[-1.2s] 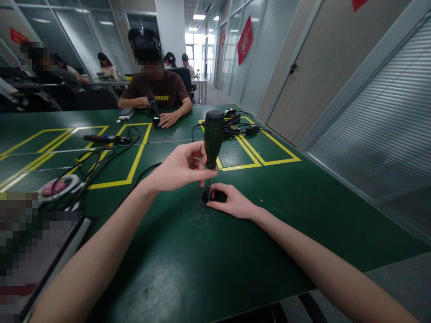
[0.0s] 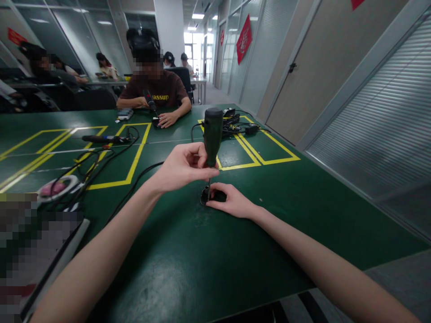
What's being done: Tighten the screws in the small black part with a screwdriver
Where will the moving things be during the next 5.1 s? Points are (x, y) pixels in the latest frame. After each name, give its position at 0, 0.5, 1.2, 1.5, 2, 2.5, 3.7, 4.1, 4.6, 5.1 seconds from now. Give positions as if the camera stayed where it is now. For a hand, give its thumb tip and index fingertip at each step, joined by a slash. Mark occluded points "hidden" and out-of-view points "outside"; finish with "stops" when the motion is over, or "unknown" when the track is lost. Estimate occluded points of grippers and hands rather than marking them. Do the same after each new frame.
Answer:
left hand: (220, 175)/(196, 169) (218, 171)/(201, 169) (226, 172)/(214, 164) (227, 173)/(214, 162) (219, 170)/(211, 166) (213, 169)/(215, 137) (211, 163)/(230, 136) (222, 164)/(213, 117) (233, 175)/(220, 165) (232, 173)/(228, 165)

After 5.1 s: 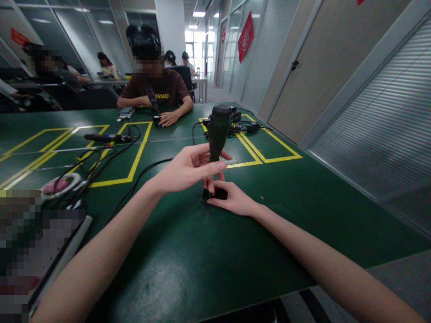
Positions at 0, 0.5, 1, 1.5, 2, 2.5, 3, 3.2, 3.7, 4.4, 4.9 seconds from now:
left hand: (233, 169)/(229, 162) (205, 148)/(220, 160) (204, 148)/(218, 155) (202, 146)/(218, 156) (201, 144)/(222, 153) (202, 145)/(222, 150) (203, 142)/(217, 153) (202, 142)/(224, 153) (203, 142)/(221, 153) (203, 142)/(217, 154) (202, 141)/(224, 157)

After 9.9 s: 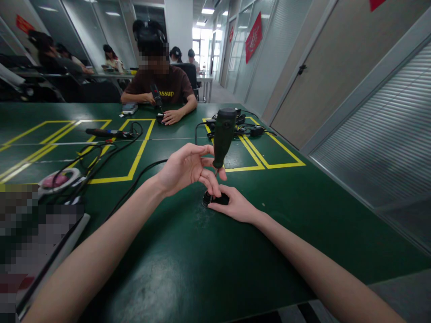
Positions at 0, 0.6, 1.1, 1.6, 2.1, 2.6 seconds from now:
left hand: (209, 149)/(222, 162) (207, 149)/(230, 164) (208, 149)/(223, 165) (222, 176)/(221, 160) stops

